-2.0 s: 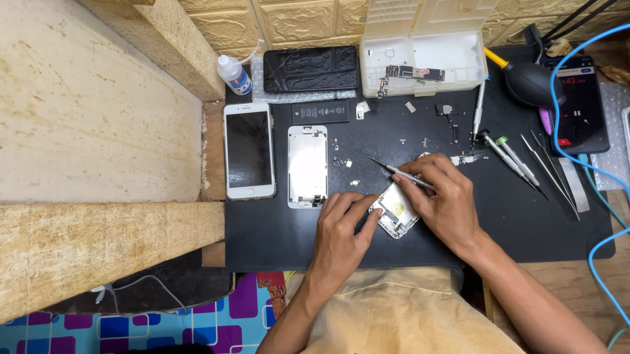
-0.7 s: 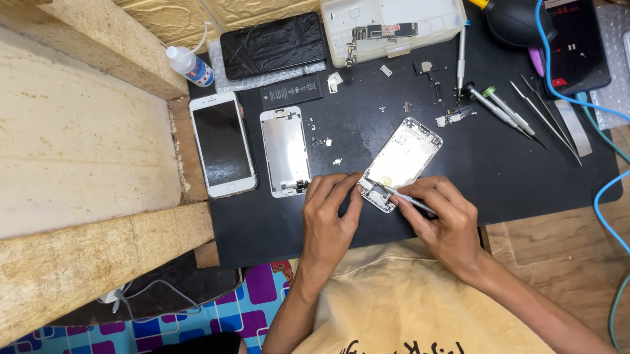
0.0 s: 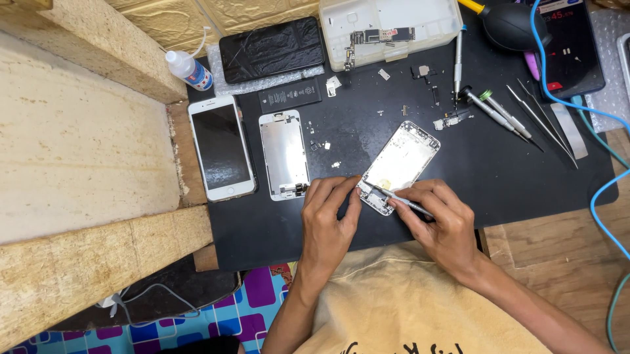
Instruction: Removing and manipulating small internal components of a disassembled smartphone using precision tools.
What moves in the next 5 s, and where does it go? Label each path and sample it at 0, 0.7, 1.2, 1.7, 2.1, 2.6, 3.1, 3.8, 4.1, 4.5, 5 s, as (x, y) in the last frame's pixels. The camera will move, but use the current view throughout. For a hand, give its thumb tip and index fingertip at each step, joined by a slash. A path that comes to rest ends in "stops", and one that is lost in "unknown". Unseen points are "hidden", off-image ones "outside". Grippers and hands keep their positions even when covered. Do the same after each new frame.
red-capped precision screwdriver: (406, 202) (405, 198) (405, 196) (402, 195) (404, 194) (402, 193) (442, 189) (525, 140) (537, 143) (541, 140) (411, 83)
left hand: (355, 190)/(361, 176) (355, 190)/(360, 177) (355, 190)/(357, 178) (356, 189)/(359, 179) (354, 189)/(358, 179) (353, 189)/(358, 180) (364, 193)/(359, 181) (402, 202)/(389, 164) (383, 190)/(394, 156) (378, 191)/(387, 159) (372, 192)/(366, 179)
right hand: (392, 196)/(394, 192) (390, 190)/(393, 193) (388, 188)/(394, 189) (384, 194)/(396, 187) (390, 183)/(396, 190) (385, 190)/(395, 190) (416, 181)/(425, 183) (528, 140)/(532, 146) (540, 140)/(548, 136) (550, 167)/(522, 128) (415, 97)/(403, 99)

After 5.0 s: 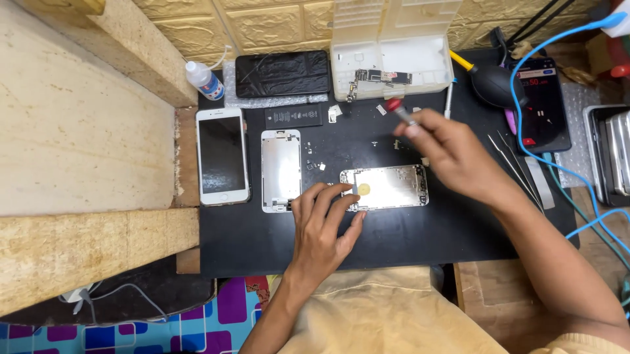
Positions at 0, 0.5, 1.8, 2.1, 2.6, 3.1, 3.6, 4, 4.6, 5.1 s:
red-capped precision screwdriver: (408, 119) (382, 138) (383, 172) (384, 175) (438, 131) (413, 122) (413, 120) (412, 120) (409, 152) (405, 155)
right hand: (410, 131)/(399, 132) (386, 145)/(381, 138) (382, 180)/(382, 171) (383, 179)/(383, 170) (424, 140)/(423, 127) (399, 126)/(422, 108) (399, 124)/(421, 106) (398, 125)/(421, 107) (394, 156)/(429, 128) (392, 161)/(422, 132)

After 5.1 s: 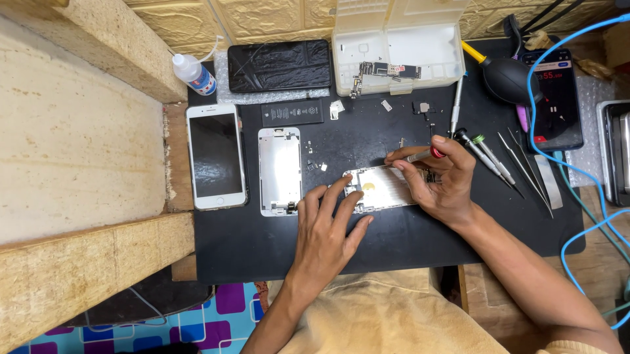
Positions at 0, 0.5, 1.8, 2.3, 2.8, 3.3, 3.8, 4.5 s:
silver phone rear housing: (388, 187) (386, 188) (389, 192) (395, 197) (401, 205) (412, 205) (406, 200) (391, 196)
red-capped precision screwdriver: (413, 158) (406, 162) (401, 166) (405, 167) (522, 118) (531, 176) (531, 178) (516, 183)
left hand: (370, 216)/(361, 195) (369, 216)/(361, 195) (366, 212)/(362, 195) (368, 214)/(361, 196) (374, 221)/(361, 199) (374, 221)/(365, 197) (372, 219)/(361, 198) (341, 217)/(331, 209)
right hand: (398, 164)/(433, 136) (394, 167)/(418, 142) (387, 168)/(404, 146) (391, 169)/(406, 149) (504, 115)/(596, 69) (521, 182)/(520, 165) (503, 178)/(505, 171) (396, 211)/(399, 175)

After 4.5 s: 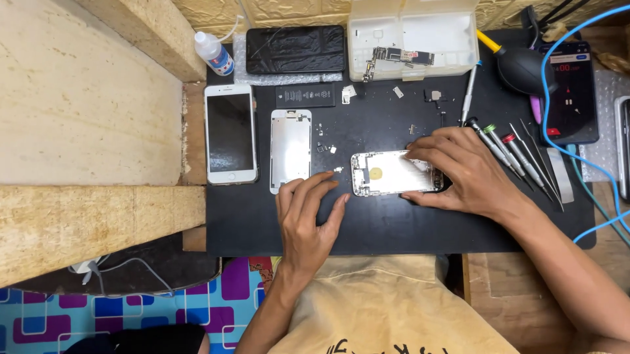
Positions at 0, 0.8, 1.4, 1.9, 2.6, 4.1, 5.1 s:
small silver metal bracket: (339, 169) (337, 170) (331, 172) (340, 174) (354, 179) (355, 177) (353, 171)
left hand: (347, 194)/(338, 184) (337, 187)/(336, 178) (323, 183)/(327, 175) (338, 176)/(338, 172) (346, 174)/(355, 180) (351, 178)/(361, 178) (349, 171)/(357, 168)
right hand: (402, 192)/(407, 157) (393, 175)/(393, 153) (338, 173)/(349, 172) (344, 172)/(349, 173) (361, 179)/(360, 178) (357, 179)/(359, 177) (354, 176)/(353, 167)

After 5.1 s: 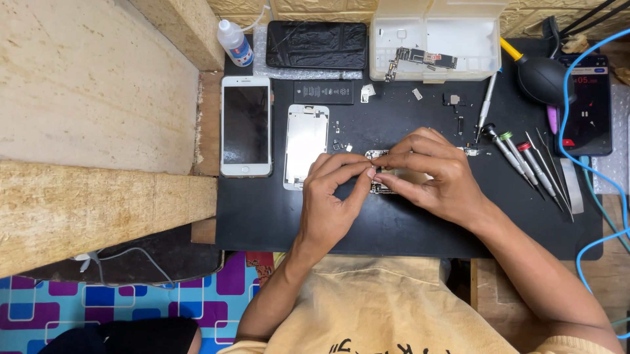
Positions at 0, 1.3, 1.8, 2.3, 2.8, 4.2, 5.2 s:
red-capped precision screwdriver: (540, 174) (540, 174) (540, 174) (540, 174) (540, 174) (570, 149) (584, 139)
left hand: (370, 169)/(377, 167) (355, 175)/(359, 168) (358, 178)/(366, 172) (358, 181)/(366, 174) (361, 181)/(369, 172) (371, 187)/(377, 167) (379, 189)/(370, 166)
right hand: (375, 174)/(375, 166) (375, 170)/(370, 161) (380, 174)/(377, 166) (378, 174)/(375, 172) (381, 165)/(378, 163) (511, 161)/(519, 156) (598, 130)/(563, 156)

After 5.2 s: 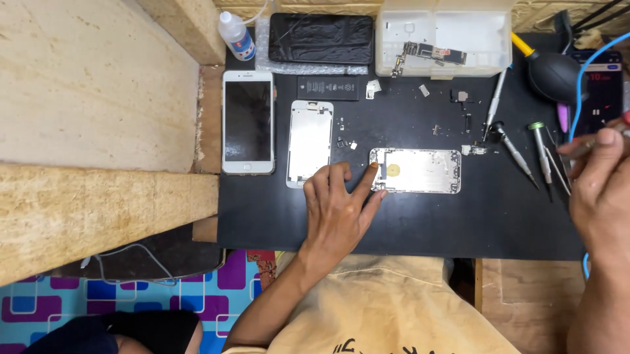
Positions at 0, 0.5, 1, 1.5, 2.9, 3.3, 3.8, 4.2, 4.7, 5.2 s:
red-capped precision screwdriver: (596, 141) (391, 124) (388, 121) (417, 101) (421, 92) (409, 133) (398, 140) (390, 150) (391, 151) (408, 158)
right hand: (610, 132)/(573, 157) (381, 141)/(404, 92) (376, 139)/(401, 84) (403, 115)/(449, 61) (400, 106)/(444, 56) (390, 146)/(428, 98) (384, 149)/(411, 110) (381, 157)/(392, 129) (381, 157)/(391, 132) (385, 160)/(390, 140)

